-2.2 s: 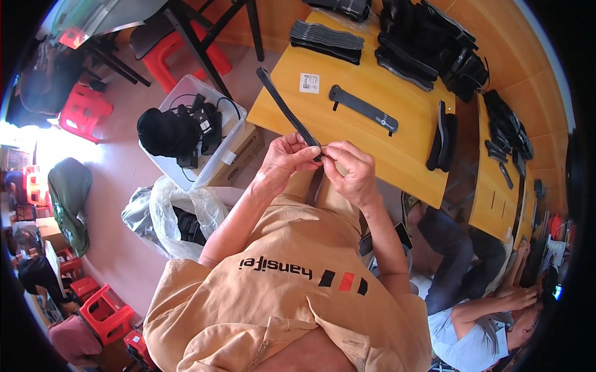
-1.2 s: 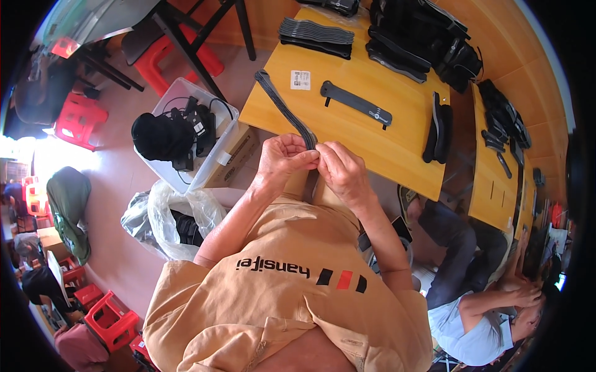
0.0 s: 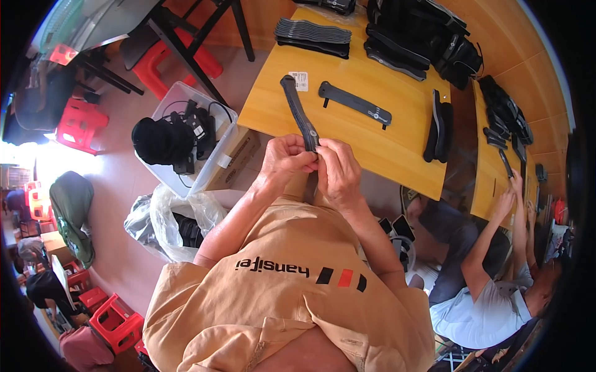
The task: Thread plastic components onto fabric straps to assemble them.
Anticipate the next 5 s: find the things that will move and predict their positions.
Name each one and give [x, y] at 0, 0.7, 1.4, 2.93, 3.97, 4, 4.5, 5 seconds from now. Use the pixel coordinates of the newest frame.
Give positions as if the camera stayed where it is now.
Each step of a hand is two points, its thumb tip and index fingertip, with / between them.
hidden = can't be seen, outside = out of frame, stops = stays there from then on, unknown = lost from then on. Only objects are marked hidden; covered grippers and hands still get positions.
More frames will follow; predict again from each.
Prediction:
grey fabric strap bundle: [299, 113] [296, 127] [305, 121] [281, 114] [286, 98] stops
grey fabric strap with logo: hidden hidden hidden [470, 85] [349, 137] [348, 133] [350, 113] [350, 112]
left hand: [313, 153]/[313, 148] [307, 163]/[309, 159] [296, 152]/[308, 159] [273, 138]/[276, 152] [325, 132]/[320, 133] [323, 126]/[318, 127] [321, 99]/[317, 98] [323, 100]/[318, 97]
right hand: [324, 153]/[322, 147] [321, 143]/[315, 146] [298, 169]/[301, 141] [500, 85]/[492, 77] [384, 151]/[384, 148] [385, 147]/[384, 145] [383, 126]/[384, 126] [383, 126]/[385, 126]

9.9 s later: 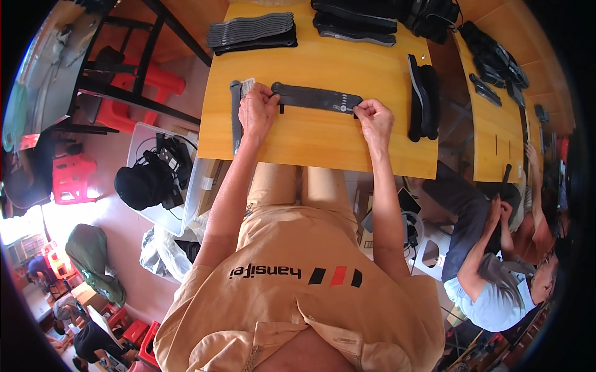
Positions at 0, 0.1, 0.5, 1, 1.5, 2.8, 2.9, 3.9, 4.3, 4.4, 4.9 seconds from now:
grey fabric strap bundle: [236, 119] [236, 119] [236, 119] [236, 119] [236, 119] [242, 121] [243, 119] [239, 135] [237, 132] stops
left hand: [276, 97]/[268, 96] [275, 97]/[266, 93] [272, 93]/[263, 87] [304, 126]/[293, 91] [306, 123]/[290, 87] [230, 158]/[242, 161] [233, 158]/[246, 159] [260, 169]/[263, 159] [264, 167]/[264, 156] [266, 167]/[265, 156] [270, 165]/[265, 161]
right hand: [356, 108]/[359, 109] [356, 107]/[359, 108] [377, 111]/[374, 110] [340, 125]/[355, 101] [341, 126]/[358, 101] [255, 161]/[239, 147] [254, 160]/[236, 149] [277, 180]/[272, 173] [282, 177]/[277, 172] stops

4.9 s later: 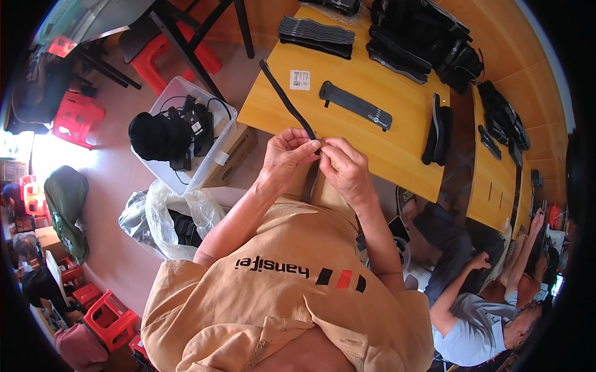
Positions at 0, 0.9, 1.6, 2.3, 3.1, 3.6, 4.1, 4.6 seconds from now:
grey fabric strap bundle: [289, 105] [285, 104] [285, 102] [287, 112] [291, 127] [300, 145] [302, 146] [310, 142]
left hand: [314, 141]/[309, 137] [309, 144]/[308, 138] [307, 142]/[306, 142] [304, 147]/[296, 160] [304, 168]/[298, 178] [311, 167]/[308, 182] [317, 166]/[301, 188] [313, 154]/[307, 182]
right hand: [326, 151]/[325, 147] [320, 147]/[319, 143] [317, 142]/[319, 137] [315, 143]/[318, 142] [314, 172]/[318, 164] [328, 162]/[329, 172] [323, 165]/[324, 175] [308, 162]/[321, 170]

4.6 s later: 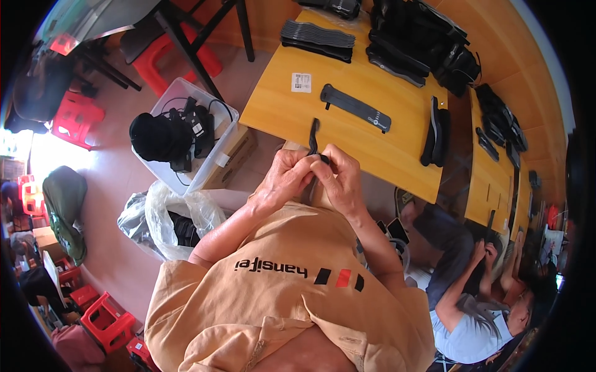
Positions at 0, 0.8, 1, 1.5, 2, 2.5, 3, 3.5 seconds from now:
grey fabric strap bundle: [313, 142] [307, 178] [247, 131] [281, 105] stops
grey fabric strap with logo: hidden [455, 144] [483, 169] [433, 154] [360, 159] [350, 131] [351, 119] [350, 118]
left hand: [316, 154]/[310, 181] [241, 183]/[225, 201] [208, 148]/[199, 173] [271, 132]/[275, 147] [372, 169]/[369, 161] [322, 124]/[319, 125] [322, 105]/[319, 107] [321, 103]/[316, 102]
right hand: [311, 162]/[323, 170] [478, 138]/[475, 148] [503, 152]/[496, 161] [464, 154]/[460, 149] [385, 159]/[381, 150] [387, 144]/[387, 141] [384, 133]/[385, 133] [383, 132]/[386, 133]

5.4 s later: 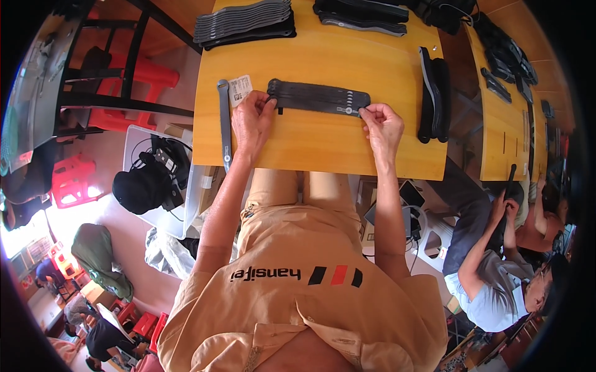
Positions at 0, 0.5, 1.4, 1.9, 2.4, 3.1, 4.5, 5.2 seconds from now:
grey fabric strap bundle: [225, 125] [225, 125] [225, 125] [225, 125] [225, 125] [225, 125] [237, 118] [228, 155]
left hand: [274, 101]/[266, 100] [274, 100]/[267, 100] [273, 100]/[266, 100] [273, 99]/[267, 100] [273, 97]/[264, 98] [265, 93]/[257, 86] [221, 168]/[236, 164] [249, 177]/[266, 164]
right hand: [361, 109]/[366, 111] [362, 109]/[366, 110] [361, 108]/[365, 110] [361, 108]/[365, 110] [361, 107]/[367, 110] [373, 109]/[374, 106] [245, 162]/[226, 152] [285, 207]/[276, 196]

